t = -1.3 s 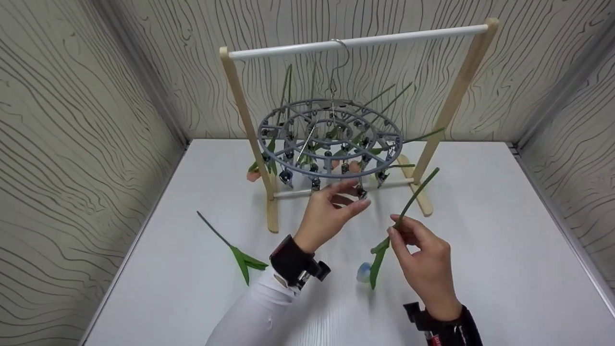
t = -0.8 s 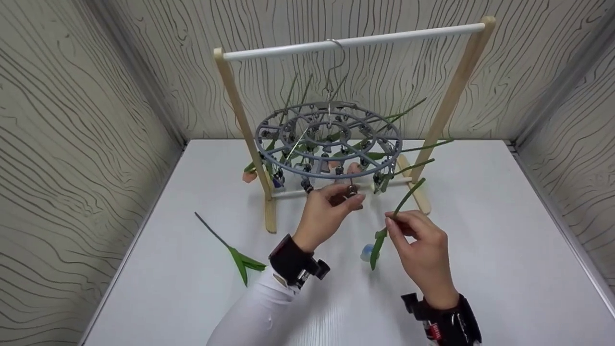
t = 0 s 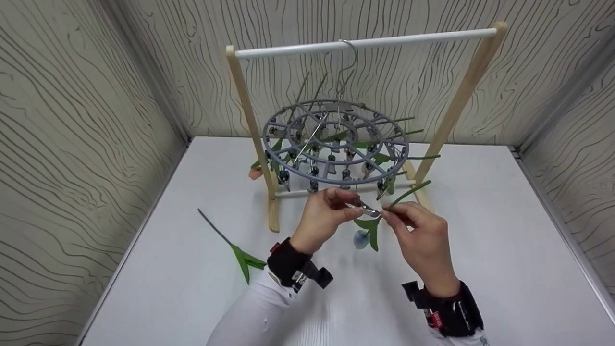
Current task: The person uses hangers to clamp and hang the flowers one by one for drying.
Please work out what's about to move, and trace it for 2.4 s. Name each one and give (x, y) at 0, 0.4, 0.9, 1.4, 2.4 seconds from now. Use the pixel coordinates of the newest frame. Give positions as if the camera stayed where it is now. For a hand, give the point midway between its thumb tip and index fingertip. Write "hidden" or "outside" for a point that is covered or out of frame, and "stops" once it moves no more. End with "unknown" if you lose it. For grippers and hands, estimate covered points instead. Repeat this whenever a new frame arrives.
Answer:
pale blue and white tulip: (380, 215) (378, 215) (376, 215) (375, 214) (357, 207)
left hand: (367, 213) (366, 216) (365, 217) (366, 217) (356, 203)
right hand: (390, 219) (390, 218) (387, 218) (385, 217) (397, 241)

